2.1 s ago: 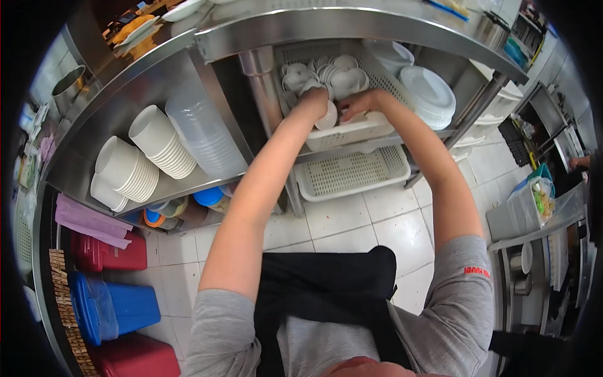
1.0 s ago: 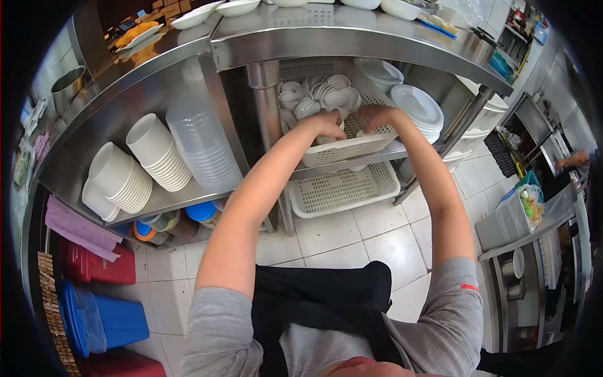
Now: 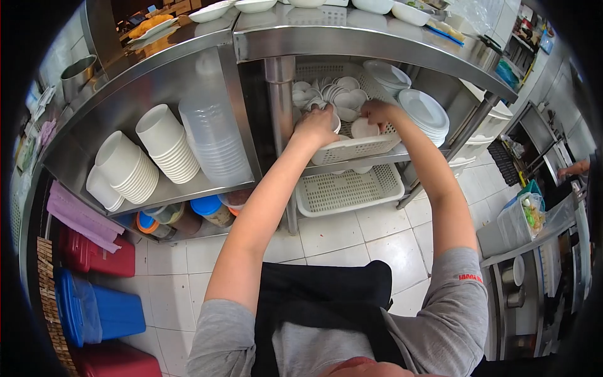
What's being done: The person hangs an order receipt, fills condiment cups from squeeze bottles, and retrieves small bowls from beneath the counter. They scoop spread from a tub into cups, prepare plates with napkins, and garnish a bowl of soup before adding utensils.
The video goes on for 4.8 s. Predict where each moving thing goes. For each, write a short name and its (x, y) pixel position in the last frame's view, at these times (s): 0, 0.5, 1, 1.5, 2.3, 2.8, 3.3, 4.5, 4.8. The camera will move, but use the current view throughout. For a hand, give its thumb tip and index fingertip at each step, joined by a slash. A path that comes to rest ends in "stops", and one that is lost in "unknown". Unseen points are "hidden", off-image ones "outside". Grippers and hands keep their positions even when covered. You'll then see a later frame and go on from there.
stack of small white bowls: (330, 122) (330, 120) (328, 108) (338, 126) (360, 171) (113, 56) (110, 10) outside outside
stack of small white bowls: (366, 127) (360, 122) (353, 117) (336, 134) (399, 126) (484, 109) outside outside outside
left hand: (335, 138)/(328, 109) (334, 137)/(328, 107) (335, 123)/(323, 94) unknown
right hand: (374, 130)/(367, 124) (346, 119)/(346, 108) (358, 125)/(358, 116) (340, 143)/(342, 139) (409, 112)/(387, 112) (521, 109)/(436, 78) outside outside (395, 17)/(431, 4)

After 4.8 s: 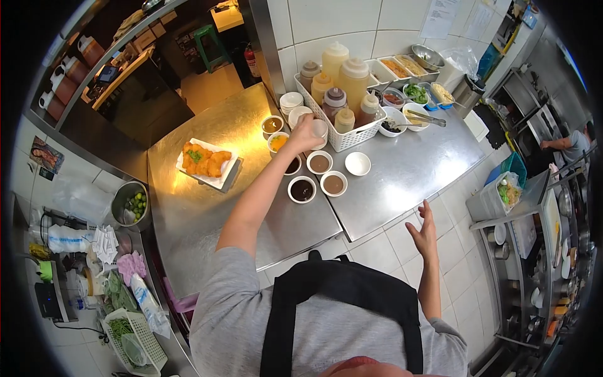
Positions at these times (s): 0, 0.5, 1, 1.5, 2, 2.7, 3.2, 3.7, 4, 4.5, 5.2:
stack of small white bowls: hidden hidden hidden hidden hidden hidden hidden (375, 173) (377, 187) (375, 183) (368, 200)
left hand: (322, 141)/(315, 114) (317, 133)/(308, 111) (311, 118)/(299, 103) (405, 255)/(403, 243) (363, 199)/(361, 190) (355, 192)/(355, 186) (368, 194)/(354, 173) (369, 188)/(353, 175) (368, 187)/(351, 173) (368, 188)/(350, 175) (366, 188)/(347, 180)
right hand: (408, 224)/(427, 200) (402, 225)/(421, 200) (422, 231)/(438, 210) (418, 233)/(417, 221) (379, 179)/(376, 172) (357, 180)/(357, 178) (360, 186)/(355, 181) (375, 182)/(371, 167) (382, 200)/(375, 177) (378, 194)/(369, 173) (372, 210)/(364, 196)

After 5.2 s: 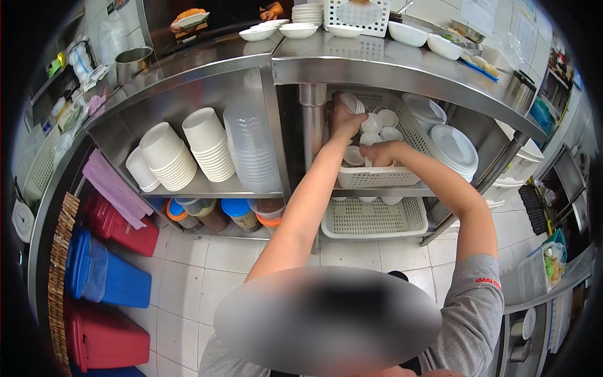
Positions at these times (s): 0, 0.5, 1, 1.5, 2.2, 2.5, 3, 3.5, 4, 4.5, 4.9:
stack of small white bowls: (352, 105) (362, 114) (394, 160) (123, 252) (183, 44) (195, 46) (195, 52) (194, 50) (195, 49) outside (312, 4)
stack of small white bowls: (369, 158) (353, 159) (434, 172) (457, 218) outside outside (306, 15) stops
left hand: (367, 117)/(340, 93) (373, 119)/(359, 107) (412, 167)/(389, 136) (105, 253)/(114, 208) (178, 47)/(189, 23) (189, 48)/(198, 25) (193, 51)/(195, 30) (193, 51)/(198, 29) (190, 51)/(199, 27) outside (313, 4)/outside
right hand: (371, 175)/(366, 155) (360, 170)/(342, 147) (437, 154)/(429, 155) (469, 214)/(445, 207) outside outside (303, 11)/(305, 1) (307, 6)/outside (301, 0)/(301, 2) outside (361, 0)/outside

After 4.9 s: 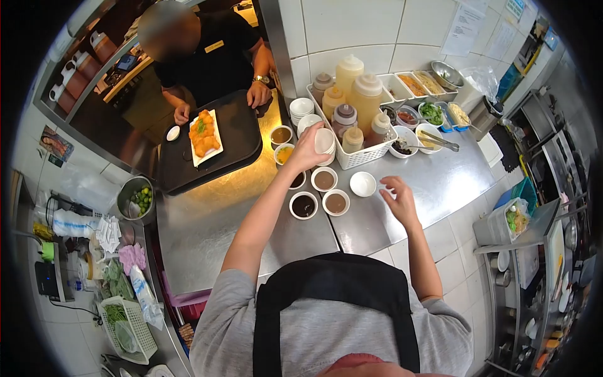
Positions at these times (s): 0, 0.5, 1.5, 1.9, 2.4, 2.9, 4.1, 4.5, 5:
stack of small white bowls: (323, 142) (309, 115) (309, 129) stops
single small white sauce bowl: (363, 184) (362, 184) (275, 208) (211, 220) stops
small clear plastic container: hidden hidden (81, 270) (81, 270) (82, 267) (83, 265) (82, 294) (86, 290) hidden
plastic tub of white spread: hidden hidden (97, 268) (97, 268) (97, 268) (97, 268) (95, 271) (80, 272) (74, 271)
yellow tub lid: hidden hidden (89, 266) (89, 266) (89, 266) (89, 266) (86, 267) (72, 267) (67, 264)
left hand: (330, 155)/(321, 122) (320, 126)/(302, 103) (161, 244)/(153, 241) (83, 280)/(82, 287) (77, 275)/(76, 286) (86, 263)/(76, 263) (84, 294)/(80, 296) (89, 291)/(79, 290) (106, 266)/(94, 262)
right hand: (382, 191)/(383, 182) (368, 199)/(368, 185) (287, 221)/(282, 217) (215, 232)/(211, 228) (160, 214)/(150, 204) (145, 239)/(138, 232) (95, 275)/(84, 267) (82, 274)/(70, 267) (76, 269)/(64, 267)

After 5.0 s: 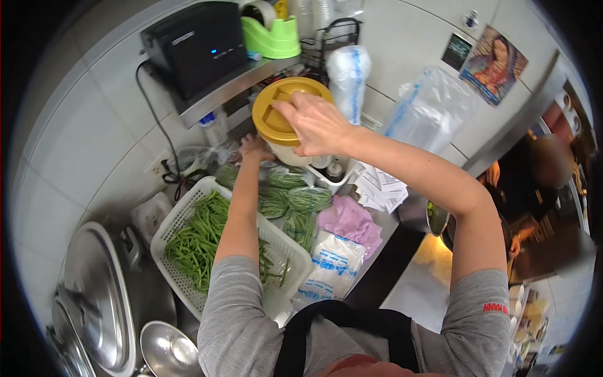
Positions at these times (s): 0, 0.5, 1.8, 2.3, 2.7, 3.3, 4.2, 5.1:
plastic tub of white spread: (294, 137) (337, 184) (437, 301) (441, 299) (445, 291) stops
yellow tub lid: (293, 110) (341, 143) (455, 297) (456, 292) (493, 270) (389, 299) (403, 298) (399, 292)
long clear serving spoon: hidden hidden hidden hidden hidden (451, 308) (474, 300) (470, 302)
left hand: (272, 158)/(260, 130) (288, 142)/(279, 126) (419, 285)/(425, 271) (421, 284)/(428, 270) (433, 286)/(432, 264) (363, 312)/(369, 297) (378, 308)/(380, 296) (375, 303)/(376, 288)
right hand: (302, 142)/(283, 101) (345, 184)/(331, 137) (446, 321)/(454, 291) (446, 318)/(456, 283) (503, 292)/(493, 267) (453, 307)/(453, 304) (486, 289)/(490, 288) (478, 300)/(480, 304)

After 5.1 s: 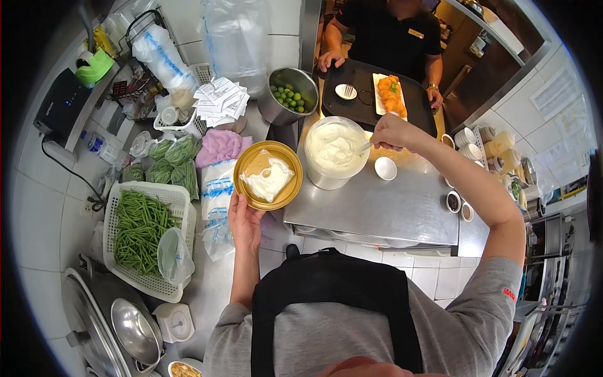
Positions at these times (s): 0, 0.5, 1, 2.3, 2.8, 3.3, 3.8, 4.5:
yellow tub lid: (268, 175) (268, 173) (282, 181) (271, 188) (269, 192) (266, 187) (265, 186) (263, 181)
long clear serving spoon: (364, 148) (370, 150) (376, 134) (415, 159) (405, 162) (403, 166) (401, 168) (421, 128)
left hand: (242, 195)/(244, 184) (241, 192)/(243, 181) (250, 197)/(254, 186) (243, 206)/(245, 194) (240, 210)/(242, 199) (238, 207)/(240, 196) (237, 205)/(239, 193) (235, 202)/(237, 190)
right hand: (373, 141)/(381, 146) (408, 147)/(411, 154) (431, 136)/(435, 145) (445, 160)/(446, 167) (422, 159)/(425, 162) (418, 168)/(421, 169) (419, 171)/(421, 171) (469, 141)/(471, 149)

